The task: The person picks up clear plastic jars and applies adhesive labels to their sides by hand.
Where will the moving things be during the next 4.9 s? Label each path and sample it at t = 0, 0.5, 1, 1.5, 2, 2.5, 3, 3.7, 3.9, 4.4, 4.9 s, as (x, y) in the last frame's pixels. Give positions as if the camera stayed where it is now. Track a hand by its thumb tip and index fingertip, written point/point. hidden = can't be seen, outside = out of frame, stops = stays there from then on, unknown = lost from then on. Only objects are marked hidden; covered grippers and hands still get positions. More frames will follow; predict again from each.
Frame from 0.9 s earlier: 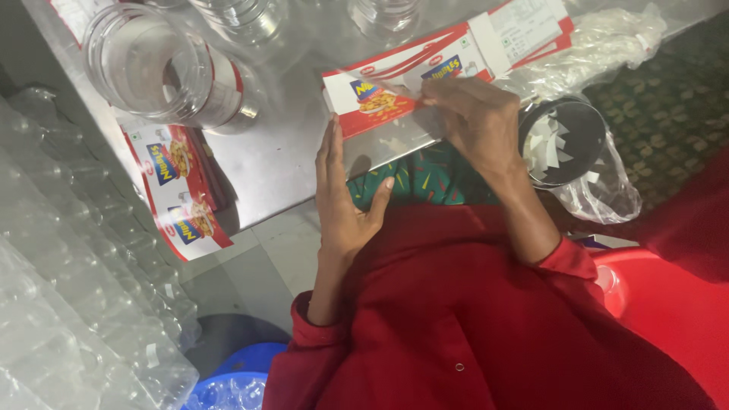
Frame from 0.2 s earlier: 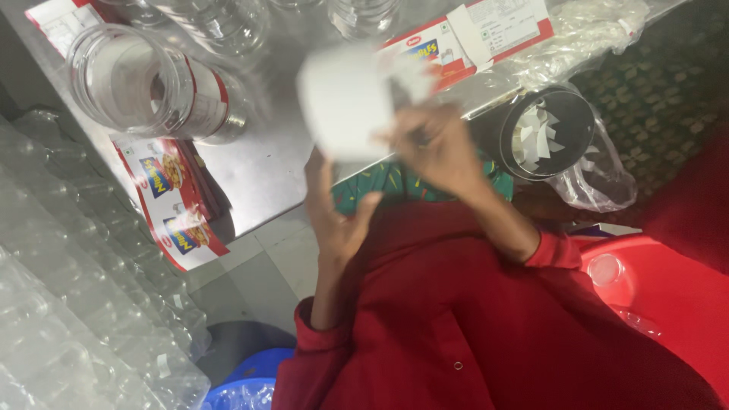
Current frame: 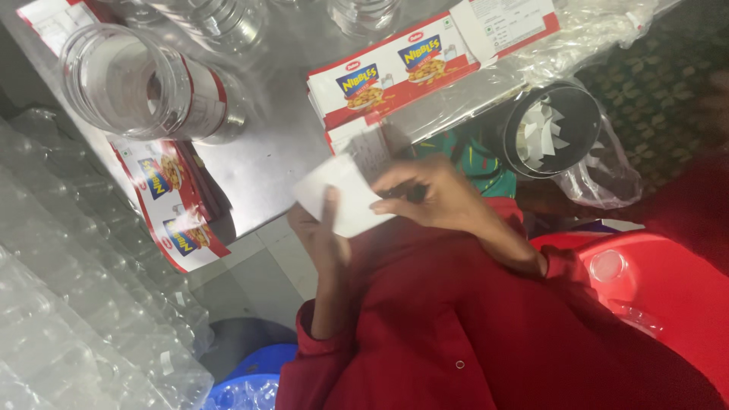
red and white Nibbles label: (350, 190) (408, 197) (403, 197) (412, 201) (388, 194) (383, 207) (405, 248) (406, 262) (414, 258) (409, 298) (634, 243)
small white backing paper strip: hidden hidden hidden hidden hidden hidden hidden (422, 232) (540, 165) hidden hidden
left hand: (331, 190)/(335, 182) (397, 207)/(392, 202) (398, 201)/(397, 184) (403, 211)/(395, 210) (404, 211)/(398, 206) (355, 217)/(346, 224) (375, 236)/(374, 228) (418, 225)/(418, 215) (417, 234)/(412, 230) (437, 252)/(433, 252) outside
right hand: (377, 209)/(375, 191) (425, 172)/(429, 162) (445, 202)/(412, 136) (429, 174)/(434, 163) (387, 212)/(397, 191) (440, 215)/(434, 195) (435, 198)/(442, 172) (424, 205)/(422, 205) (559, 139)/(545, 155) (520, 172)/(554, 125) (541, 195)/(545, 171)

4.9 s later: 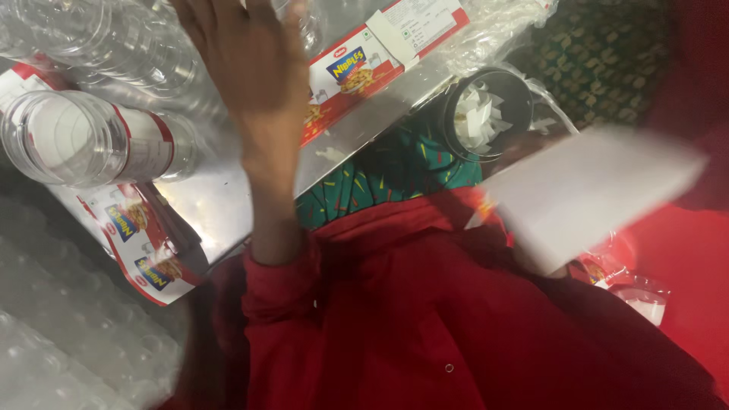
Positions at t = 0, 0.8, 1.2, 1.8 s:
red and white Nibbles label: (581, 196) (426, 256) (412, 251) (360, 212)
clear plastic jar: (298, 25) (385, 255) (384, 257) (391, 228)
left hand: (304, 3)/outside (362, 303)/(363, 232) (365, 301)/(363, 250) (325, 244)/(314, 195)
right hand: (486, 171)/(488, 148) (442, 237)/(424, 222) (422, 231)/(402, 220) (397, 228)/(385, 192)

